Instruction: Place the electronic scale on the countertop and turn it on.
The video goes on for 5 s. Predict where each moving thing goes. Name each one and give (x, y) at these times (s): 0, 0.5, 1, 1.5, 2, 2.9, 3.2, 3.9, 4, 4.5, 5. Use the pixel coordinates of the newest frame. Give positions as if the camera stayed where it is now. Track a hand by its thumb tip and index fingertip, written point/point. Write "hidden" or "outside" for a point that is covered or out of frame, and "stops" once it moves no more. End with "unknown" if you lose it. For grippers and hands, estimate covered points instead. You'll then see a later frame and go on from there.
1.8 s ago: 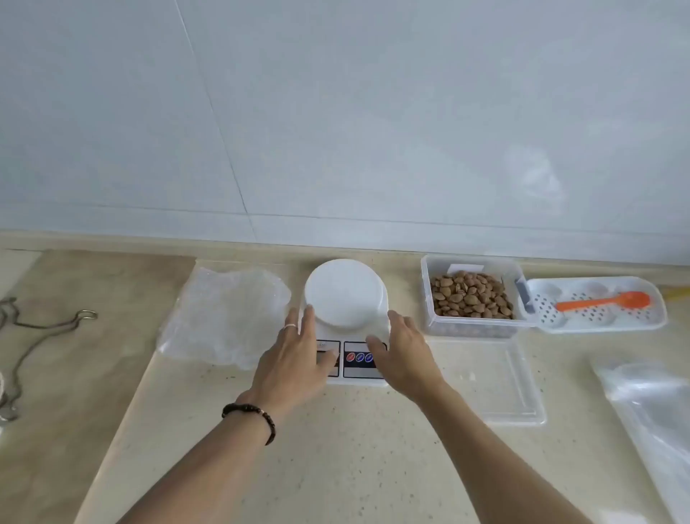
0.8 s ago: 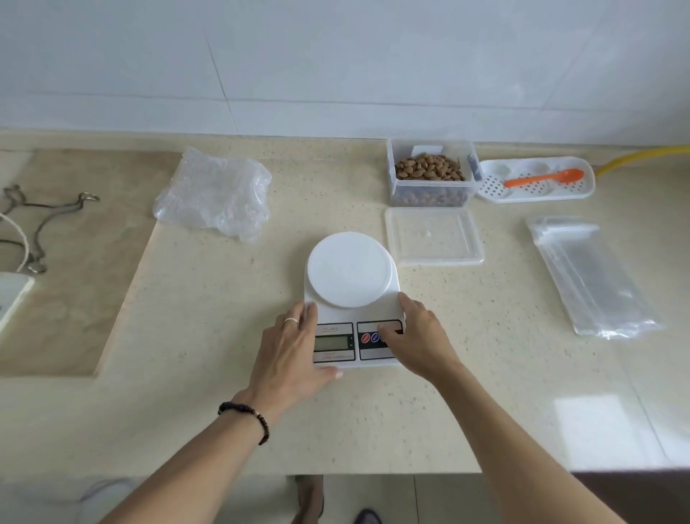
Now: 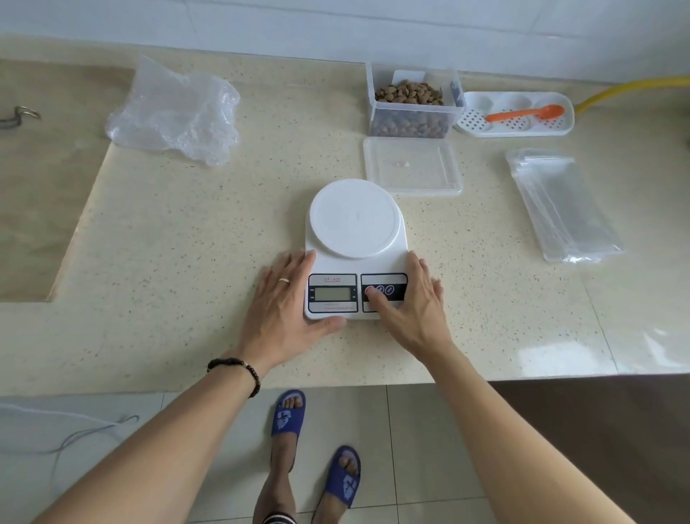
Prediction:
left hand: (347, 318)/(309, 247) (345, 314)/(307, 245) (343, 314)/(297, 246) (342, 314)/(298, 249) (343, 313)/(298, 249) (343, 313)/(298, 250) (339, 311)/(298, 249) (422, 175)/(405, 136) (443, 158)/(424, 126) (553, 98)/(523, 78) (545, 165)/(529, 149)
right hand: (370, 285)/(410, 248) (368, 285)/(403, 250) (398, 287)/(408, 258) (397, 287)/(407, 259) (393, 283)/(402, 263) (389, 283)/(402, 263) (397, 280)/(415, 254) (508, 153)/(520, 129) (524, 138)/(537, 118) (568, 108)/(566, 100) (560, 166)/(559, 160)

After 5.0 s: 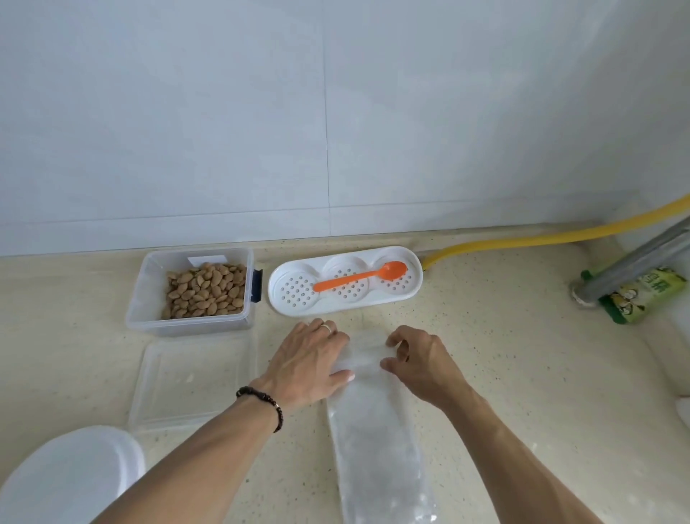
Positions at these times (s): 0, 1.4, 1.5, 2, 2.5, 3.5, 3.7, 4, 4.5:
clear zip bag: (377, 421) (30, 521) (40, 512) (48, 505) stops
left hand: (358, 367)/(349, 337) outside outside outside outside outside outside outside outside/(8, 475)
right hand: (383, 360)/(390, 344) (130, 505)/(129, 493) (136, 499)/(140, 483) (155, 478)/(179, 448) outside outside outside outside (134, 496)/(180, 456)

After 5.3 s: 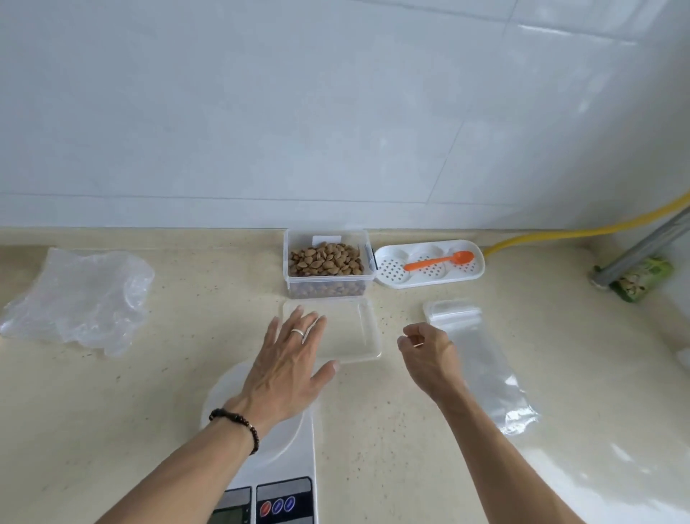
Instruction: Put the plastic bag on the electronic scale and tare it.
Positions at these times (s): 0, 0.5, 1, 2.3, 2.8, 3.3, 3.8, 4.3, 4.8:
clear zip bag: (262, 411) (262, 411) (262, 411) (262, 411) (262, 411) (262, 411) (262, 411) (272, 399) (258, 386)
orange plastic spoon: (440, 260) (440, 260) (443, 259) (361, 261) (347, 267) (351, 265) (365, 325) (381, 353) (340, 341)
left hand: (335, 358)/(322, 315) (422, 269)/(423, 255) (412, 266)/(415, 266) (319, 307)/(308, 269) (314, 307)/(304, 266) (300, 330)/(284, 295) (319, 457)/(303, 343) (329, 418)/(303, 331) (328, 384)/(294, 307)
right hand: (405, 338)/(404, 330) (448, 264)/(438, 250) (449, 264)/(441, 253) (377, 257)/(368, 263) (363, 265)/(357, 266) (370, 269)/(366, 269) (392, 335)/(386, 335) (412, 364)/(405, 365) (359, 334)/(352, 336)

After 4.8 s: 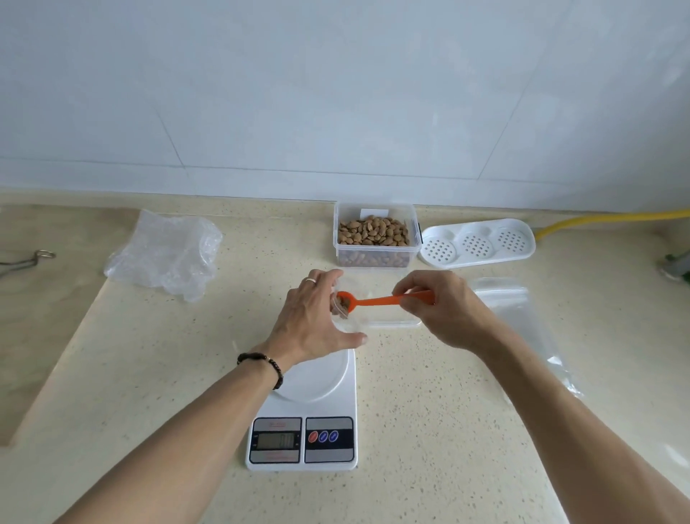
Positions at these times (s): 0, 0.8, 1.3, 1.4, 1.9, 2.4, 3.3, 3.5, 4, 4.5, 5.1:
clear zip bag: (307, 335) (322, 294) (344, 266) (343, 266) (345, 255) (349, 245) (342, 253) (339, 252) (339, 246) (341, 235) (338, 239)
orange plastic spoon: (383, 300) (398, 253) (406, 227) (399, 233) (411, 229) (398, 220) (410, 214) (396, 229) (394, 228) (378, 202) (378, 200)
left hand: (370, 339)/(342, 270) (360, 305)/(329, 257) (372, 273)/(336, 232) (371, 271)/(336, 232) (370, 262)/(339, 222) (380, 252)/(340, 216) (366, 265)/(331, 218) (362, 266)/(328, 216) (363, 257)/(327, 214) (367, 237)/(325, 198) (365, 242)/(324, 203)
right hand: (401, 296)/(394, 297) (435, 258)/(420, 250) (425, 223)/(413, 225) (420, 229)/(407, 229) (437, 234)/(426, 228) (428, 214)/(415, 212) (434, 209)/(423, 208) (419, 225)/(406, 225) (422, 237)/(412, 230) (405, 192)/(393, 192) (407, 192)/(394, 190)

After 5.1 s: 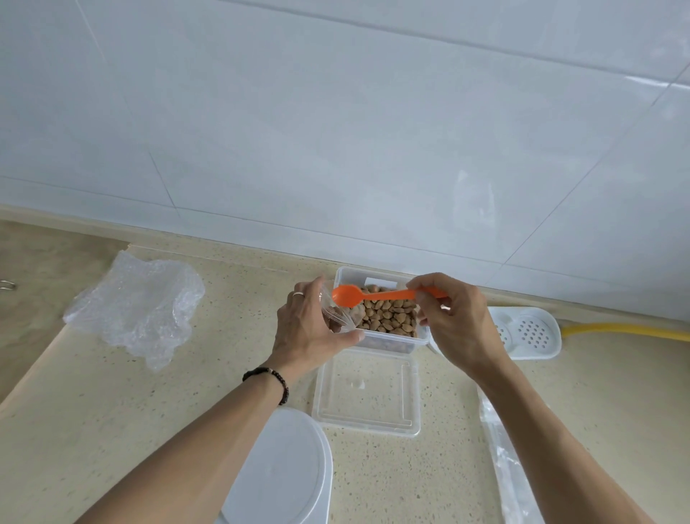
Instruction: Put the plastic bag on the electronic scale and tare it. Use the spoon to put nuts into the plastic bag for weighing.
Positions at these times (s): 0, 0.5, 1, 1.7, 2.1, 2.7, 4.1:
clear zip bag: (334, 319) (333, 325) (336, 322) (331, 319) (292, 345) (328, 482) (303, 469)
orange plastic spoon: (386, 295) (394, 317) (401, 310) (368, 303) (341, 318) (451, 463) outside
left hand: (364, 332)/(324, 276) (354, 349)/(322, 287) (357, 346)/(326, 283) (359, 331)/(323, 291) (326, 360)/(289, 308) outside/(334, 410) (293, 418)/(302, 418)
right hand: (422, 290)/(406, 288) (418, 318)/(405, 314) (434, 321)/(422, 313) (399, 296)/(382, 297) (385, 318)/(362, 315) (481, 518)/(472, 503) (369, 444)/(352, 466)

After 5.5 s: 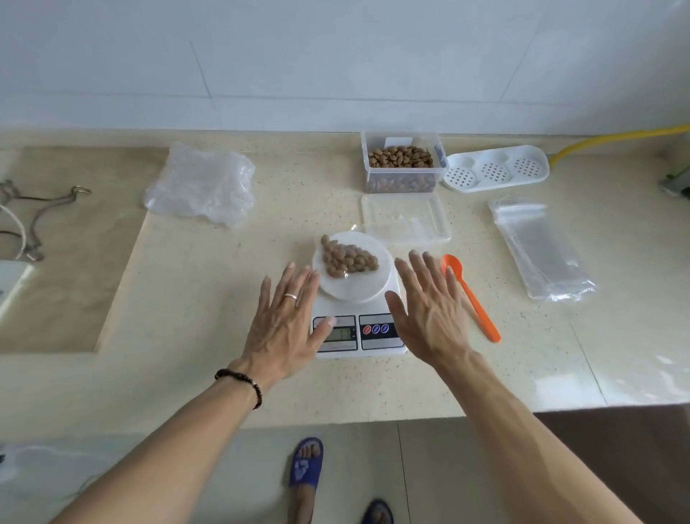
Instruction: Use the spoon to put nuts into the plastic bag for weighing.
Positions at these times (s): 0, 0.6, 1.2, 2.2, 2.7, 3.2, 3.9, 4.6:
clear zip bag: (369, 255) (369, 255) (369, 255) (393, 169) (448, 177) (550, 159) (552, 105) (688, 126)
left hand: (329, 314)/(312, 274) (330, 352)/(306, 299) (352, 279)/(337, 241) (391, 137)/(387, 149) (462, 105)/(457, 122) (555, 85)/(557, 98) (518, 41)/(517, 59) (656, 109)/(669, 115)
right hand: (392, 289)/(400, 257) (390, 323)/(396, 278) (424, 275)/(441, 253) (416, 154)/(415, 164) (476, 113)/(485, 141) (603, 76)/(586, 105) (594, 55)/(588, 74) outside/(685, 124)

